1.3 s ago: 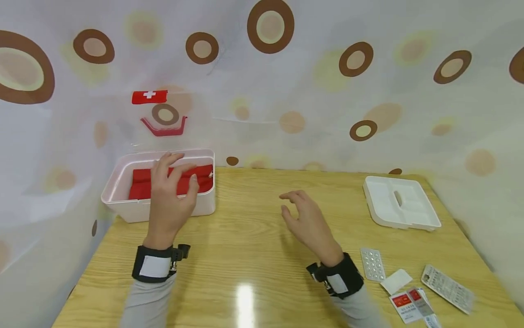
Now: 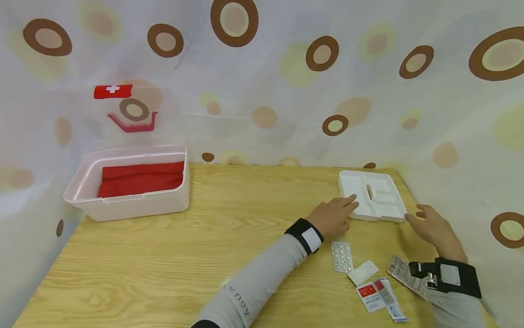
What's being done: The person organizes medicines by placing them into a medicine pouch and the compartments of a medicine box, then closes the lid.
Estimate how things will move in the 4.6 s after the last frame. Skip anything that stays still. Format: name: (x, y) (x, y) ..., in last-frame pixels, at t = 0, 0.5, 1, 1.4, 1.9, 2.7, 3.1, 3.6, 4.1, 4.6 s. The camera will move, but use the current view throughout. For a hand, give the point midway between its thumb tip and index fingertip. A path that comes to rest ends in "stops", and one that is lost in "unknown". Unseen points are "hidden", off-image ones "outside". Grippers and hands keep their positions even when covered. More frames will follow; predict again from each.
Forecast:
white compartment tray: (372, 195) (360, 197) (318, 203) (272, 219) (246, 232) stops
small blister pack of round pills: (341, 256) (341, 256) (341, 256) (341, 256) (341, 256) (332, 247) (311, 248) (266, 210) (257, 211) (259, 211)
left hand: (354, 210) (345, 213) (303, 221) (255, 241) (225, 240) (220, 236) stops
right hand: (412, 207) (395, 203) (350, 204) (302, 222) (276, 244) (338, 247) (317, 245) (269, 210) stops

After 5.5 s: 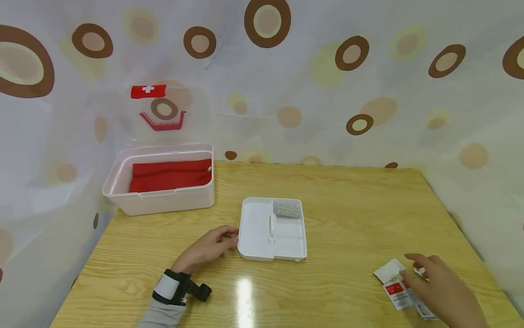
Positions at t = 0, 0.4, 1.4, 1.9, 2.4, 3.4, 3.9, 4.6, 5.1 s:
red and white sachets: (400, 292) (403, 293) (356, 254) (294, 242) (288, 247) (292, 248) stops
white and blue bandage packet: (390, 271) (390, 271) (390, 271) (390, 271) (390, 271) (390, 271) (383, 270) (370, 250) (312, 230)
right hand: (399, 259) (404, 274) (360, 245) (302, 236) (292, 242) (320, 242) (375, 267) (363, 244) (322, 225)

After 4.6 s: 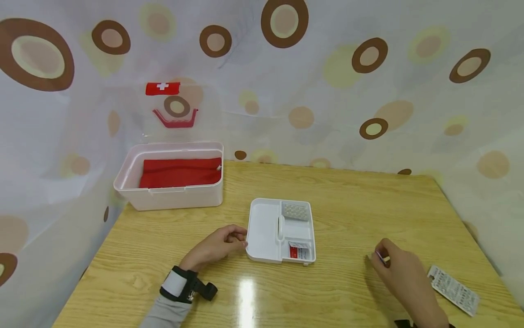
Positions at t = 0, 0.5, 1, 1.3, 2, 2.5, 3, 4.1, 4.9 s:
white and blue bandage packet: (382, 258) (321, 235) (300, 227) (299, 224) (296, 227) stops
white and blue bandage packet: (427, 306) (427, 306) (427, 306) (427, 306) (427, 306) (427, 306) (427, 306) (428, 306) (404, 297)
right hand: (373, 251) (331, 230) (308, 225) (310, 221) (300, 230) (301, 229) (326, 236) (419, 292) (400, 288)

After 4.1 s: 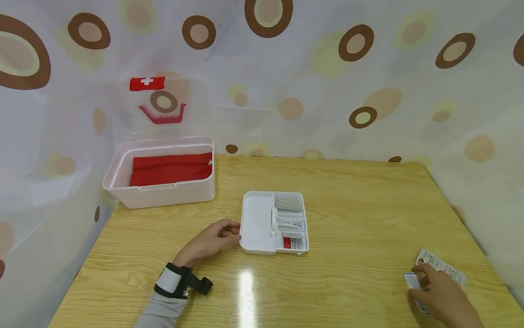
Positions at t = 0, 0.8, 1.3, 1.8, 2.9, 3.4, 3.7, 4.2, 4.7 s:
white and blue bandage packet: (415, 288) (393, 281) (358, 253) (297, 212) (284, 220) (283, 221) (287, 218) (290, 223) (290, 223)
right hand: (407, 276) (389, 273) (353, 240) (301, 209) (283, 213) (283, 215) (293, 210) (350, 228) (432, 260)

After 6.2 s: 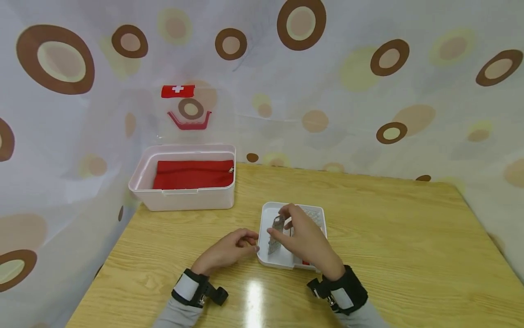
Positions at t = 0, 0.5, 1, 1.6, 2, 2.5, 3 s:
white compartment tray: (291, 235) (291, 235) (291, 235) (295, 236) (294, 236) (276, 213) hidden
left hand: (265, 239) (265, 239) (266, 239) (267, 242) (265, 246) (241, 226) unknown
right hand: (281, 220) (281, 224) (317, 221) (331, 234) (330, 233) (314, 207) unknown

